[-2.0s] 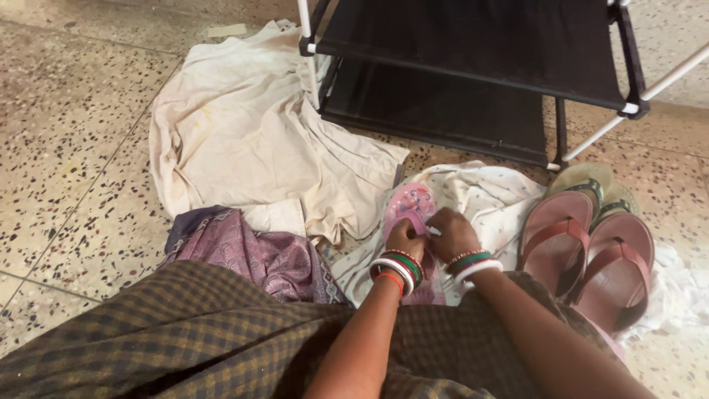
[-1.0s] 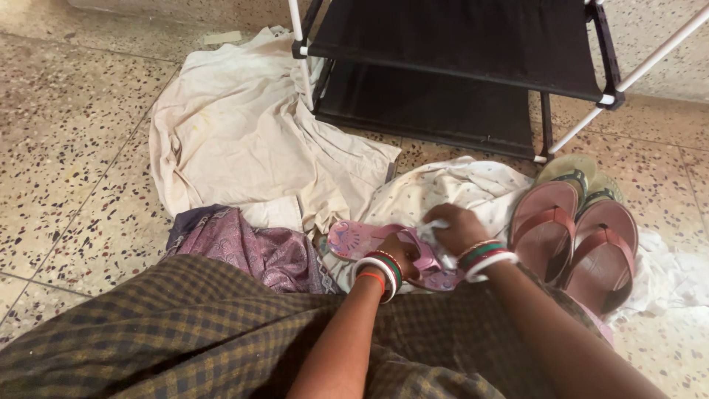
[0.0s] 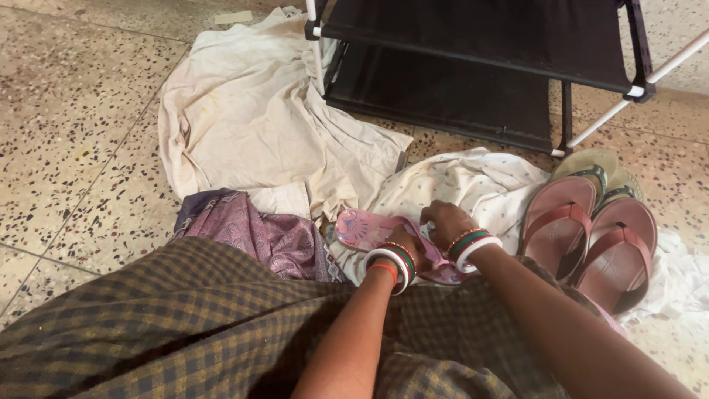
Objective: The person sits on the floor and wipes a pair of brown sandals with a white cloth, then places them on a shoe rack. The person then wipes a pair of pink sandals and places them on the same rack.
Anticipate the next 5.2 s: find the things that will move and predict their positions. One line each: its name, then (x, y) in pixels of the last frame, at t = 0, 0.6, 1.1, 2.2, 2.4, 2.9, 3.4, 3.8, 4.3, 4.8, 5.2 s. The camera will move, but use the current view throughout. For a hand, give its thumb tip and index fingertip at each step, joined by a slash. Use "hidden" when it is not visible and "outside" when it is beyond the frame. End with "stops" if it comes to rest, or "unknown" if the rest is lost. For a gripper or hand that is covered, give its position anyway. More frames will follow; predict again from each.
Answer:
small white wiping cloth: (427, 229) (447, 264) (428, 219) (418, 232) (441, 271) (422, 244) (452, 254) (413, 233) (441, 230) (445, 252) (453, 264)
left hand: (435, 266)/(415, 245) (417, 259)/(418, 253) (425, 264)/(415, 253) (430, 268)/(418, 238) (421, 262)/(419, 253) (419, 275)/(415, 251) (416, 272)/(412, 259) (417, 275)/(411, 255) (418, 271)/(405, 259) (420, 272)/(412, 253) (416, 259)/(418, 249)
right hand: (433, 229)/(424, 222) (455, 269)/(444, 253) (434, 225)/(427, 215) (421, 237)/(418, 228) (446, 269)/(436, 261) (426, 250)/(421, 239) (460, 251)/(450, 247) (417, 245)/(413, 231) (450, 235)/(440, 225) (455, 258)/(442, 242) (464, 264)/(454, 253)

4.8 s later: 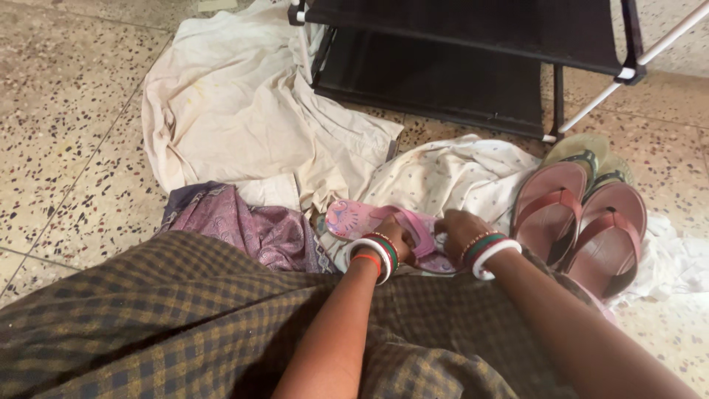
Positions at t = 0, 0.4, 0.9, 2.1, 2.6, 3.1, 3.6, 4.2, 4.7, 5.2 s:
pink patterned sandal: (391, 232) (392, 228) (424, 220) (413, 223) (405, 227) (412, 217) stops
small white wiping cloth: (441, 241) (449, 253) (486, 200) (469, 198) (437, 231) (407, 200) (421, 245) (407, 211) (414, 241) (421, 272)
left hand: (416, 261)/(408, 242) (412, 248)/(414, 238) (453, 207)/(443, 201) (409, 191)/(403, 190) (395, 192)/(386, 196) (394, 199)/(388, 197) (396, 204)/(389, 201) (391, 209)/(389, 197) stops
right hand: (452, 247)/(438, 231) (460, 253)/(450, 242) (489, 205)/(490, 191) (464, 200)/(466, 188) (436, 238)/(430, 229) (417, 208)/(410, 198) (421, 272)/(412, 268) (405, 244)/(395, 216) (425, 279)/(421, 272) (426, 280)/(416, 262)

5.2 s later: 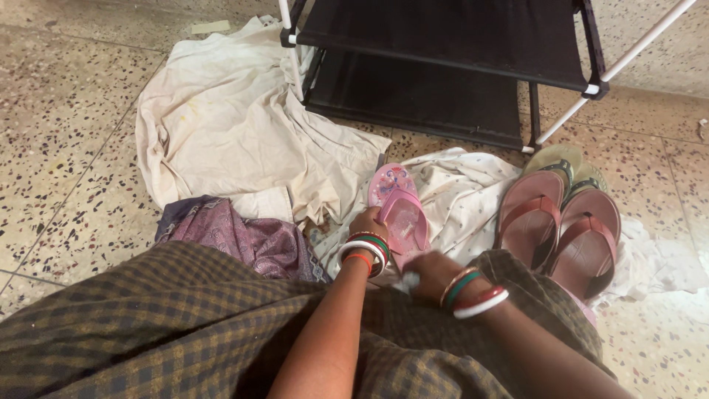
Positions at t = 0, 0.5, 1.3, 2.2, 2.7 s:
small white wiping cloth: (410, 279) (394, 233) (394, 224) (419, 256) (415, 291)
left hand: (383, 221)/(380, 210) (382, 221)/(379, 211) (378, 222)/(379, 211) (385, 221)/(382, 208) (415, 222)/(423, 201)
right hand: (415, 287)/(405, 270) (399, 254)/(387, 247) (404, 243)/(393, 234) (423, 256)/(422, 241) (421, 292)/(422, 283)

